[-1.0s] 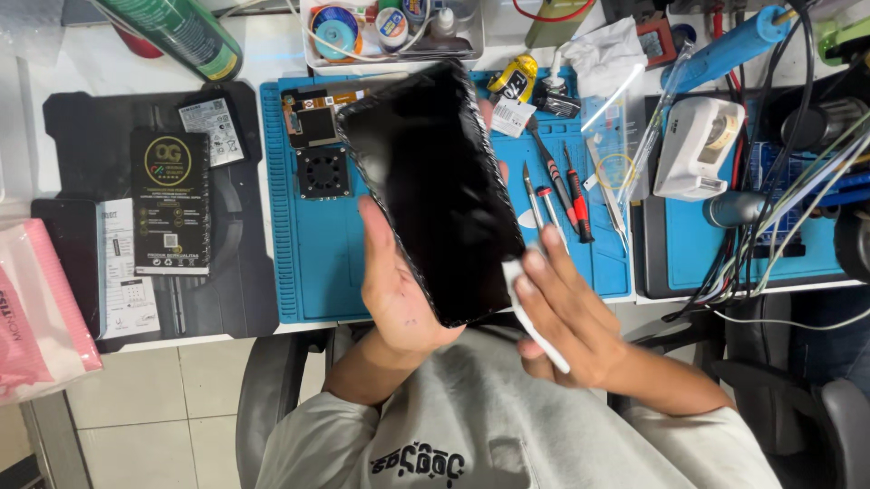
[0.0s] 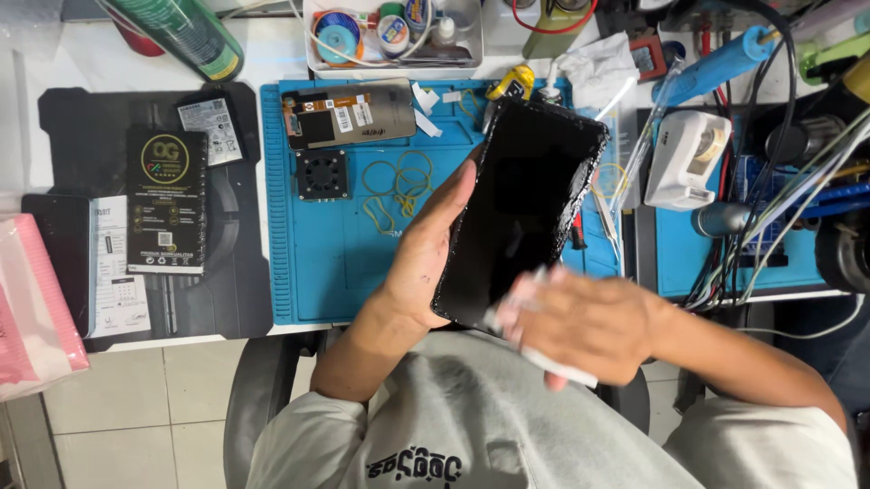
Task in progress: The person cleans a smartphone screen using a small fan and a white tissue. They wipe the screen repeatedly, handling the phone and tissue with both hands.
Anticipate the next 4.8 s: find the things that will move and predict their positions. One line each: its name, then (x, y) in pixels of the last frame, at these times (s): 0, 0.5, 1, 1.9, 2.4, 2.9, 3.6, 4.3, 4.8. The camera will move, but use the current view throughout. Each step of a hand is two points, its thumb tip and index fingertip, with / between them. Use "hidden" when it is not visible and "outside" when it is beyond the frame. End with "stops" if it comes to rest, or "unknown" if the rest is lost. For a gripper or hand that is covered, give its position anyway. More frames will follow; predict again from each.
folded white tissue: (541, 357) (575, 238) (534, 327) (558, 247) (544, 268) (558, 296) (558, 232) (548, 251) (569, 218)
left hand: (466, 167)/(519, 143) (472, 169)/(522, 160) (469, 183)/(527, 161) (468, 160)/(508, 155) (470, 167)/(498, 155) (472, 164)/(511, 157) (466, 142)/(529, 145) (471, 154)/(544, 156) (464, 158)/(514, 159)
right hand: (548, 367)/(530, 309) (572, 315)/(541, 254) (565, 359)/(545, 322) (545, 300)/(521, 253) (564, 304)/(529, 261) (557, 308)/(529, 267) (566, 266)/(547, 214) (550, 296)/(527, 240) (572, 253)/(566, 190)

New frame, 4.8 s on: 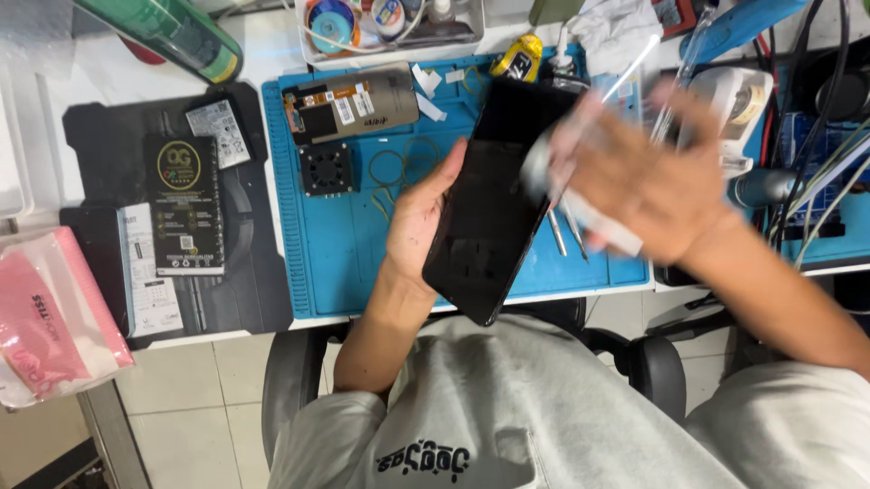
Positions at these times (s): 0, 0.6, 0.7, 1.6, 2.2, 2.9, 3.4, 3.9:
black smartphone: (504, 200) (507, 200) (506, 201) (505, 213) (502, 209) (510, 219) stops
folded white tissue: (574, 201) (525, 374) (586, 421) (585, 304) (584, 318) (597, 315) (614, 294) (586, 305)
left hand: (458, 144)/(511, 141) (461, 142)/(542, 139) (461, 140)/(543, 136) (438, 168)/(483, 145) (428, 165)/(515, 160) (445, 181)/(487, 161) (460, 168)/(513, 168) (461, 167)/(528, 168)
right hand: (579, 239)/(569, 170) (543, 401)/(505, 350) (592, 443)/(535, 385) (523, 295)/(552, 256) (517, 295)/(549, 262) (527, 293)/(556, 267) (562, 271)/(565, 249) (550, 256)/(560, 243)

